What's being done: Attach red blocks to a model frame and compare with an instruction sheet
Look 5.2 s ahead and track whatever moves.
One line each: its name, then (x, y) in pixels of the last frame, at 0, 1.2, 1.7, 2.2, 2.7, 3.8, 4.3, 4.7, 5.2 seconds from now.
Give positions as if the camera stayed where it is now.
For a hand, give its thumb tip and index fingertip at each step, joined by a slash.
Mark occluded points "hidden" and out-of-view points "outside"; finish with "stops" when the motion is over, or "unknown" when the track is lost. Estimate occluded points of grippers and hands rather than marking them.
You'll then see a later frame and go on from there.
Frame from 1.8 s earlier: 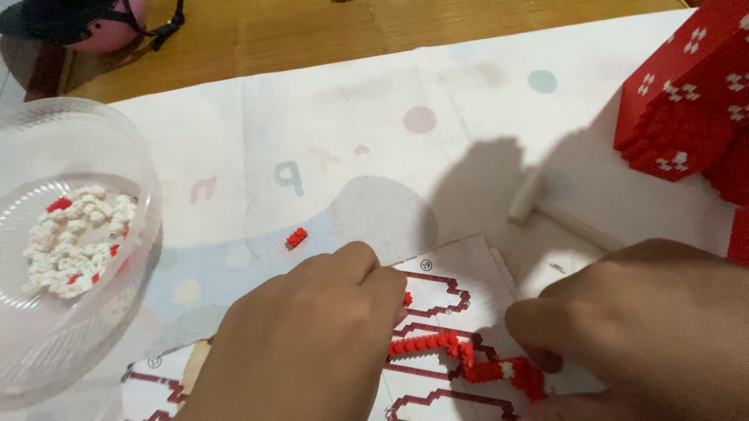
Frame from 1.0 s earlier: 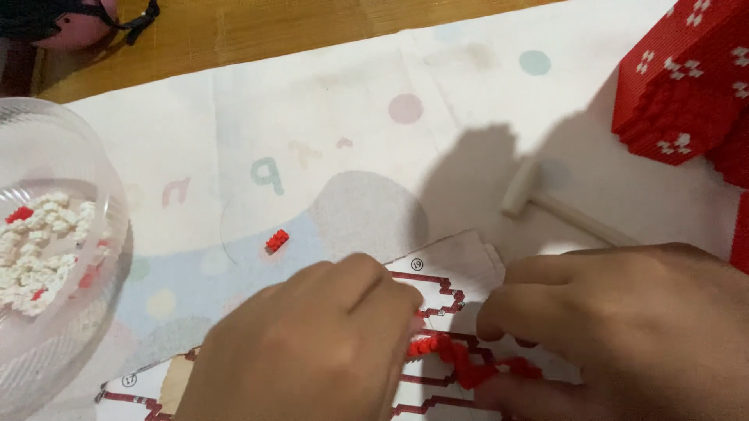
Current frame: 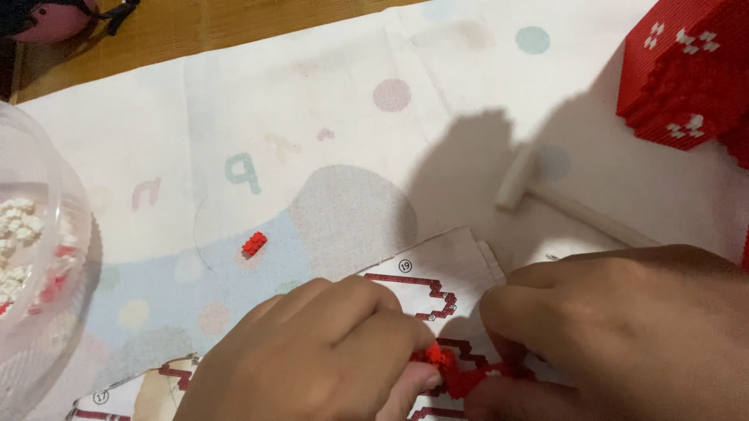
red and white block model frame: (445, 365) (447, 372) (447, 371) (447, 371) (447, 373) (443, 373) (393, 352) (384, 353) (392, 351)
tiny red block: hidden (434, 343) (434, 343) (433, 344) hidden hidden (380, 293) (379, 299) (398, 305)
left hand: (418, 371)/(416, 348) (410, 361)/(414, 357) (408, 362)/(410, 363) (410, 364)/(410, 366) (385, 401)/(369, 418) (389, 389)/(371, 378) (364, 295)/(341, 315) (368, 310)/(366, 304) (374, 310)/(397, 288)
right hand: (475, 401)/(532, 365) (478, 397)/(538, 361) (477, 393)/(541, 359) (470, 395)/(543, 359) (472, 388)/(547, 367) (482, 405)/(519, 398) (461, 416)/(517, 392) (465, 420)/(512, 386) (469, 418)/(500, 383)

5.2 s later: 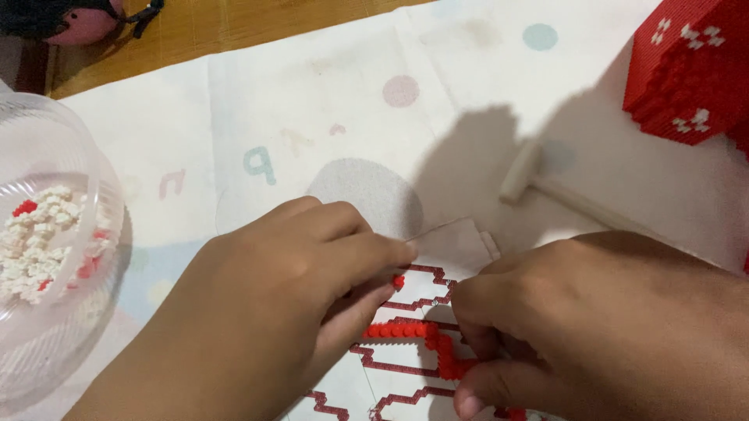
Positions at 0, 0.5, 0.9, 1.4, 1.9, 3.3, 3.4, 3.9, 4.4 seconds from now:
red and white block model frame: (396, 333) (394, 334) (401, 332) (446, 360) stops
left hand: (378, 290)/(401, 271) (391, 293)/(382, 286) (403, 307)/(391, 290) (395, 352)/(389, 345) (395, 359)/(386, 354) (402, 370)/(405, 339) (404, 369)/(406, 340) (391, 360)/(384, 380) (384, 342)/(390, 384)

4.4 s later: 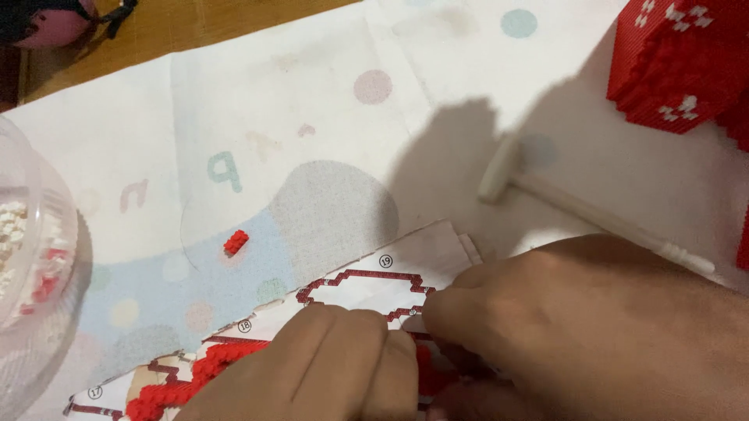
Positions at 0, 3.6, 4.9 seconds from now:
red and white block model frame: (426, 372) (315, 379) outside
small oblong red block: (236, 242) (236, 242) (248, 225)
left hand: (358, 359)/(364, 405) (404, 408)/(381, 394) (229, 253)/(241, 214)

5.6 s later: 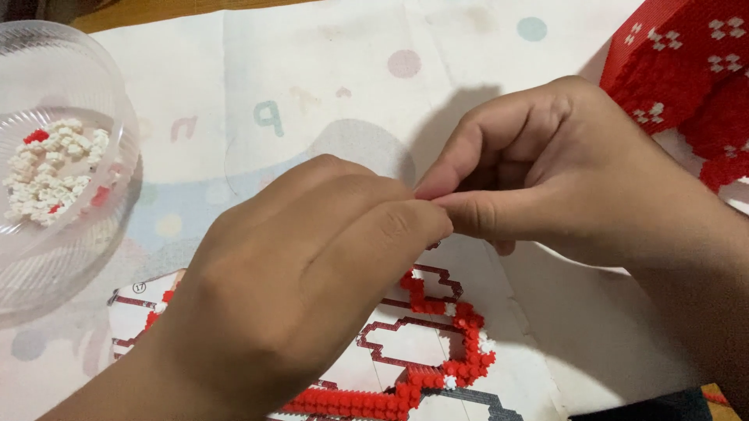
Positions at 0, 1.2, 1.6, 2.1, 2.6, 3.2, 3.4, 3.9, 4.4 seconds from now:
red and white block model frame: (345, 345) (347, 334) (319, 318) (321, 285) stops
small oblong red block: hidden (437, 220) (446, 222) (449, 229) (454, 232) (453, 231) (433, 266) (400, 310) (400, 312)
left hand: (406, 228)/(443, 219) (340, 280)/(357, 311) (374, 255)/(357, 321) (333, 256)/(341, 292) (341, 286)/(320, 285) (385, 301)/(327, 284) (383, 305)/(333, 275) (374, 310)/(339, 266) (372, 308)/(338, 267)
right hand: (430, 218)/(429, 202) (452, 225)/(445, 226) (456, 232)/(472, 231) (465, 242)/(438, 228) (469, 237)/(458, 235) (464, 238)/(454, 229) (442, 267)/(431, 259) (410, 319)/(401, 299) (411, 317)/(403, 300)

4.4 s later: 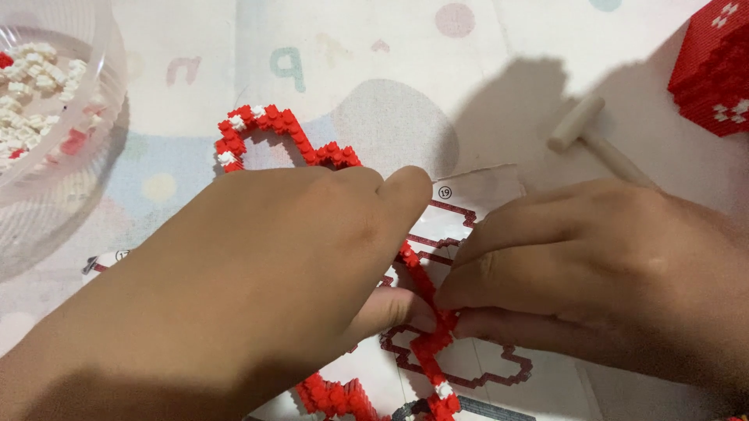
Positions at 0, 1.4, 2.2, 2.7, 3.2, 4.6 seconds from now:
left hand: (402, 306)/(365, 255) (430, 316)/(378, 251) (416, 309)/(359, 266) (418, 302)/(357, 257) (367, 266)/(353, 257) (258, 276)/(349, 263)
right hand: (459, 325)/(448, 303) (454, 324)/(475, 327) (457, 322)/(493, 319) (523, 127)/(578, 178) (553, 90)/(568, 135) (579, 43)/(579, 87)

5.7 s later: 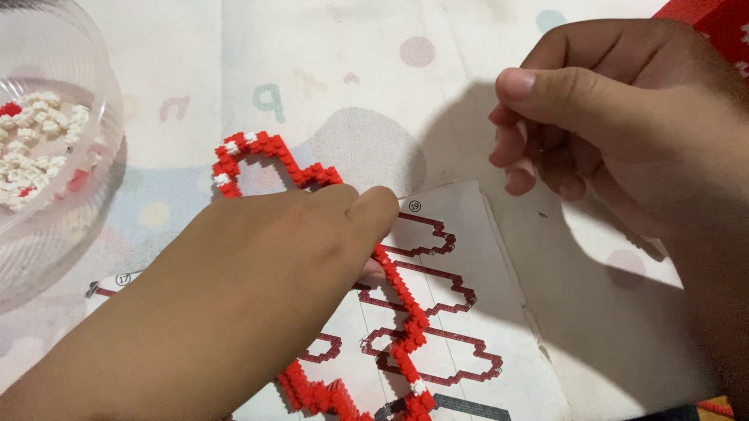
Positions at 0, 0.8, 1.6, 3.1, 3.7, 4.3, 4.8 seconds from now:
red and white block model frame: (322, 288) (307, 228) (354, 200) (364, 185) (418, 204) (381, 144) (353, 100)
left hand: (247, 296)/(335, 274) (320, 278)/(306, 255) (286, 338)/(292, 297) (348, 314)/(293, 292) (416, 340)/(394, 281) unknown
right hand: (500, 79)/(515, 115) (380, 258)/(347, 232) (438, 297)/(400, 223) (556, 189)/(529, 194) (530, 209)/(571, 224) outside outside

